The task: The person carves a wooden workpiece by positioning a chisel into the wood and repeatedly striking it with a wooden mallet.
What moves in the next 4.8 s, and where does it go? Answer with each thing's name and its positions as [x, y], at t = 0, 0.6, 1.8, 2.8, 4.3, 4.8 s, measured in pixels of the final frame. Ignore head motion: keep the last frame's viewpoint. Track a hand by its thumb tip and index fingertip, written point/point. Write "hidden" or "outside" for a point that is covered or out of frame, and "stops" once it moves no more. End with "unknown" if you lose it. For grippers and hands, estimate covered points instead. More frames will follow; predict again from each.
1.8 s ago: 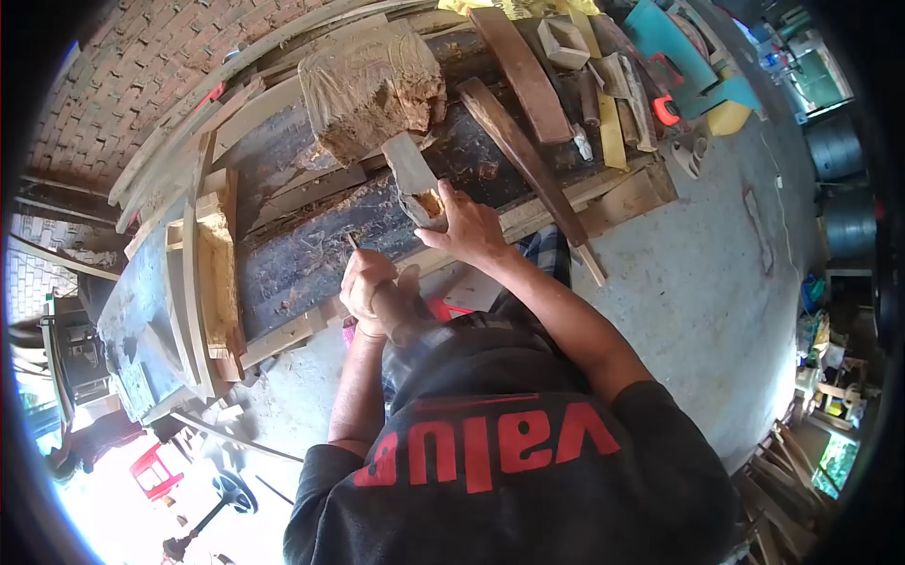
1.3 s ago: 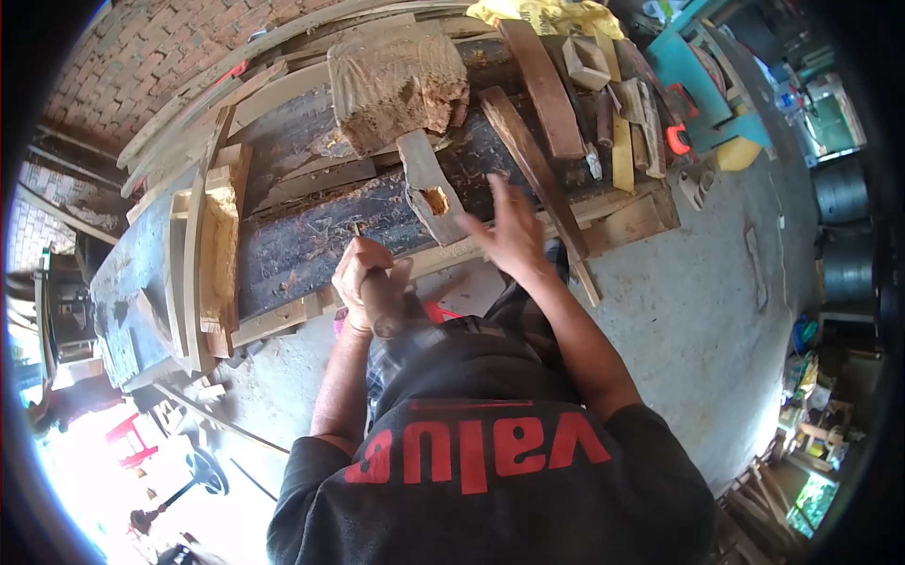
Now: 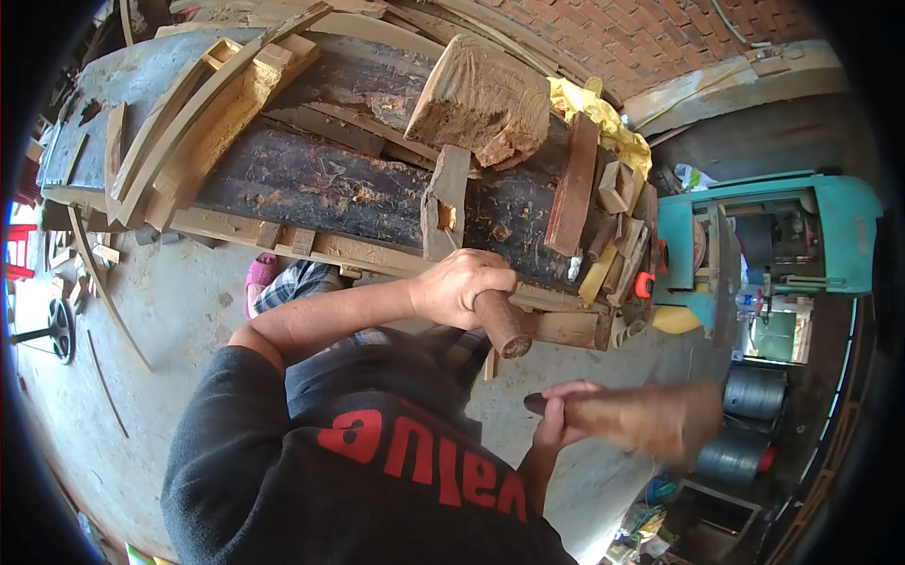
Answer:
wooden-handled chisel: [485, 298] [473, 312] [498, 286] [484, 291] stops
club-shaped wooden mallet: [629, 417] [538, 379] [595, 467] [548, 370] stops
left hand: [493, 319]/[499, 294] [494, 331]/[483, 311] [503, 300]/[507, 279] [501, 307]/[497, 288] stops
right hand: [550, 393]/[584, 379] [494, 399]/[506, 400] [503, 392]/[526, 386] [488, 384]/[512, 373] stops

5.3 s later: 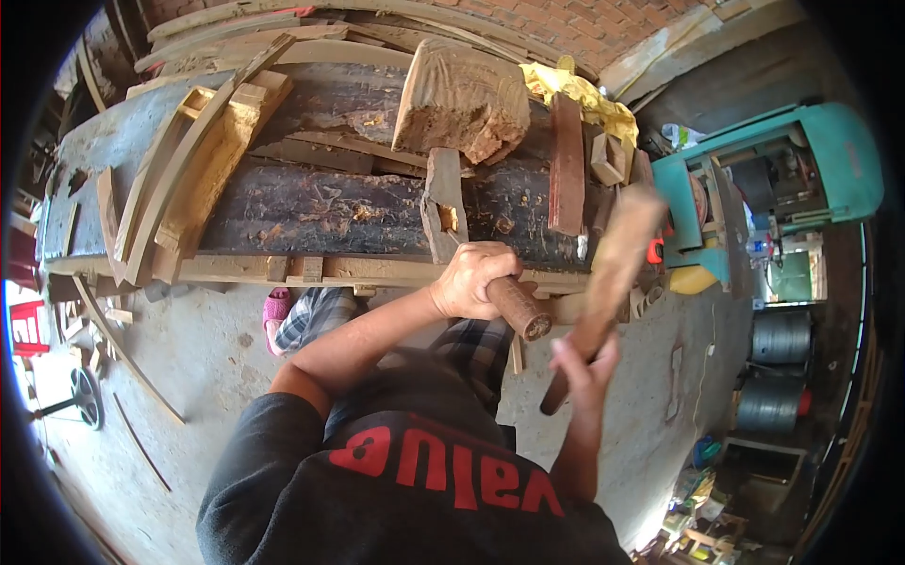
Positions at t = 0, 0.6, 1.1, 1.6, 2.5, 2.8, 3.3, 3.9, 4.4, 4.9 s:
wooden-handled chisel: [496, 285] [475, 161] [465, 229] [481, 312] [489, 301] [504, 280] [501, 287] [503, 278] [497, 288] [501, 285]
club-shaped wooden mallet: [605, 294] [624, 337] [609, 329] [573, 318] [636, 435] [619, 403] [632, 445] [621, 424] [602, 446] [590, 373]
left hand: [528, 296]/[509, 279] [519, 173]/[503, 164] [504, 241]/[484, 229] [502, 328]/[498, 311] [511, 320]/[500, 301] [513, 305]/[518, 285] [530, 306]/[512, 285] [520, 297]/[521, 275] [512, 307]/[509, 282] [517, 299]/[515, 275]
right hand: [559, 342]/[584, 312] [561, 374]/[576, 369] [547, 374]/[562, 368] [523, 378]/[540, 368] [525, 398]/[545, 401] [521, 392]/[545, 386] [533, 413]/[544, 409] [523, 400]/[550, 390] [506, 404]/[525, 400] [518, 391]/[538, 383]

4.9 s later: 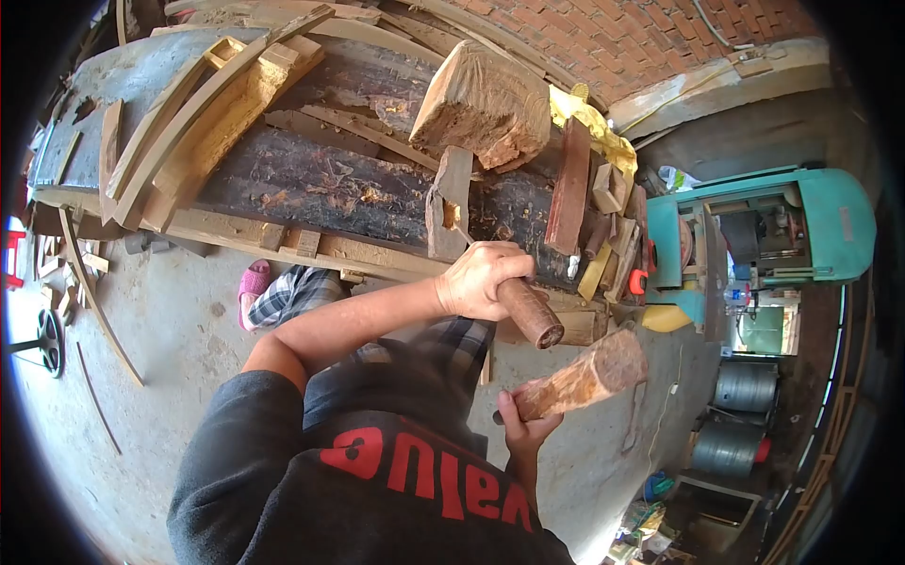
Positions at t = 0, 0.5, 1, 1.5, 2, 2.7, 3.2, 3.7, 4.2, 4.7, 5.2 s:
wooden-handled chisel: [505, 287] [501, 285] [492, 293] [496, 285] [486, 279] [484, 291] [480, 287] [443, 314] [434, 228] [429, 246] [437, 248]
club-shaped wooden mallet: [575, 384] [550, 362] [567, 385] [604, 451] [540, 366] [532, 366] [612, 423] [521, 317] [519, 265] [529, 239] [528, 240]
left hand: [517, 303]/[520, 279] [514, 302]/[516, 279] [519, 316]/[504, 292] [527, 306]/[505, 280] [520, 302]/[499, 277] [516, 311]/[498, 286] [517, 306]/[495, 281] [470, 326]/[464, 302] [469, 234]/[454, 225] [461, 243]/[439, 239] [464, 251]/[448, 245]
right hand: [503, 394]/[524, 389] [501, 386]/[522, 387] [506, 395]/[532, 386] [522, 397]/[544, 395] [493, 380]/[508, 386] [497, 390]/[508, 393] [525, 405]/[559, 391] [493, 354]/[516, 343] [505, 290]/[545, 269] [510, 259]/[550, 245] [447, 265]/[475, 241]

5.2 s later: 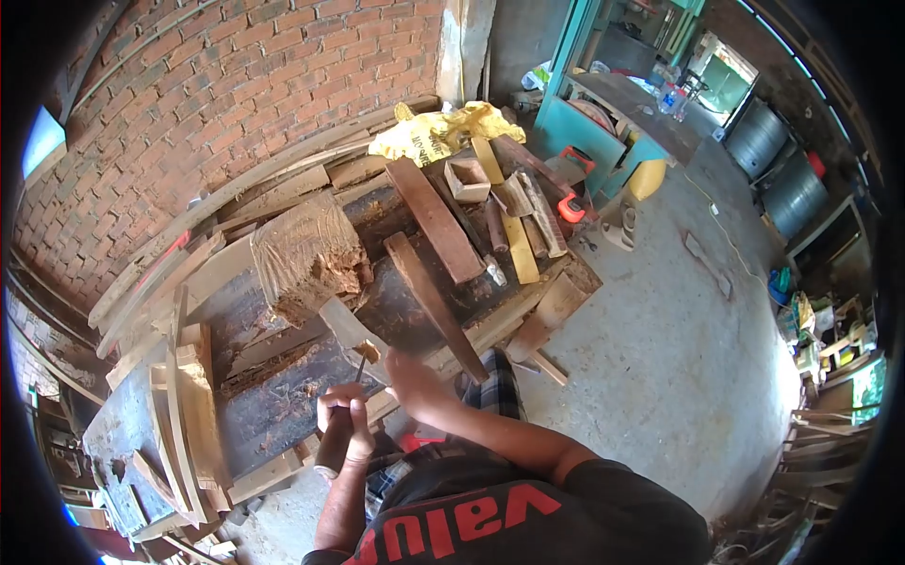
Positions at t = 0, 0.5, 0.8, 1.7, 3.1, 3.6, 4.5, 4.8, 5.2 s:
wooden-handled chisel: [342, 414] [399, 414] [395, 418] [356, 384] [413, 387] [396, 398] [403, 407] [412, 414] [360, 360]
club-shaped wooden mallet: [433, 302] [433, 302] [434, 307] [485, 304] [527, 400] [571, 405] [503, 412] [500, 395] [532, 386]
left hand: [359, 398]/[348, 403] [426, 419]/[407, 402] [432, 418]/[402, 407] [387, 363]/[365, 371] [445, 384]/[415, 381] [430, 391]/[397, 390] [437, 401]/[407, 401] [441, 406]/[414, 405] [396, 360]/[379, 361]
right hand: [394, 385]/[394, 352] [387, 386]/[388, 355] [435, 339]/[448, 308] [455, 365]/[467, 351] [497, 445]/[508, 429] [488, 447]/[499, 433] [486, 453]/[498, 444] [488, 445]/[497, 427] [502, 440]/[515, 426]

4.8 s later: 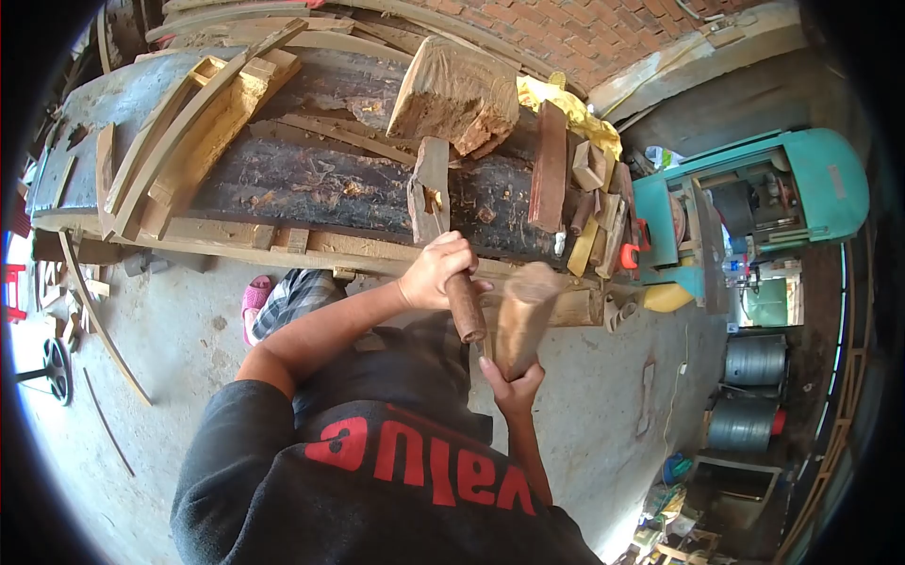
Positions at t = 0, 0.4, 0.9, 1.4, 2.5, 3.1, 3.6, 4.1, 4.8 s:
wooden-handled chisel: [455, 280] [472, 196] [459, 261] [456, 272] [459, 272] [460, 275] [466, 278] [468, 281] [467, 270]
club-shaped wooden mallet: [520, 328] [548, 341] [515, 337] [568, 397] [556, 408] [562, 367] [567, 366] [526, 334] [525, 347]
left hand: [485, 294]/[468, 273] [505, 222]/[487, 211] [497, 269]/[472, 253] [494, 279]/[468, 261] [495, 281]/[469, 268] [492, 283]/[472, 271] [498, 289]/[478, 275] [492, 298]/[477, 274] [503, 276]/[479, 260]
right hand: [485, 360]/[501, 351] [497, 365]/[511, 362] [486, 373]/[506, 367] [484, 375]/[504, 366] [482, 375]/[507, 361] [493, 366]/[513, 351] [495, 377]/[516, 357] [483, 366]/[503, 348] [481, 364]/[498, 369]

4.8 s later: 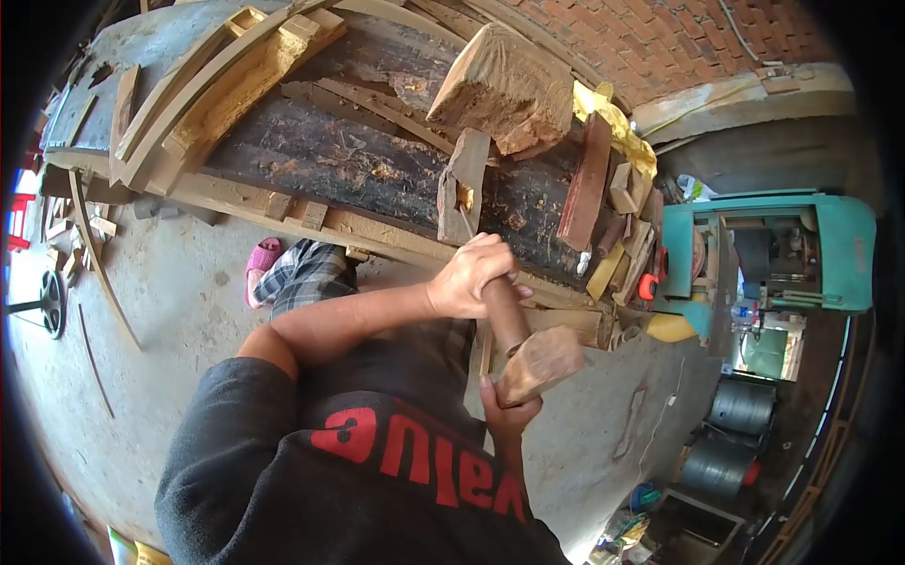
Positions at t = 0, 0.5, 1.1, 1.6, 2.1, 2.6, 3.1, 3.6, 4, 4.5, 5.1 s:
wooden-handled chisel: [492, 285] [499, 180] [495, 282] [500, 276] [504, 299] [518, 287] [514, 275] [499, 282] [507, 270] [503, 270] [502, 264]
club-shaped wooden mallet: [533, 370] [538, 355] [546, 397] [551, 359] [604, 438] [586, 382] [579, 365] [548, 347] [550, 347] [590, 368] [571, 336]
left hand: [527, 298]/[507, 278] [531, 194]/[521, 173] [528, 288]/[506, 270] [520, 296]/[511, 275] [514, 318]/[516, 295] [508, 309]/[533, 281] [526, 310]/[524, 284] [508, 310]/[509, 291] [519, 301]/[512, 277] [514, 307]/[518, 280] [513, 297]/[512, 274]
right hand: [485, 380]/[502, 387] [482, 378]/[508, 362] [485, 392]/[515, 379] [487, 377]/[510, 367] [515, 411]/[549, 395] [512, 392]/[538, 378] [501, 363]/[534, 339] [495, 379]/[529, 358] [498, 378]/[538, 357] [520, 381]/[545, 367] [502, 373]/[536, 354]

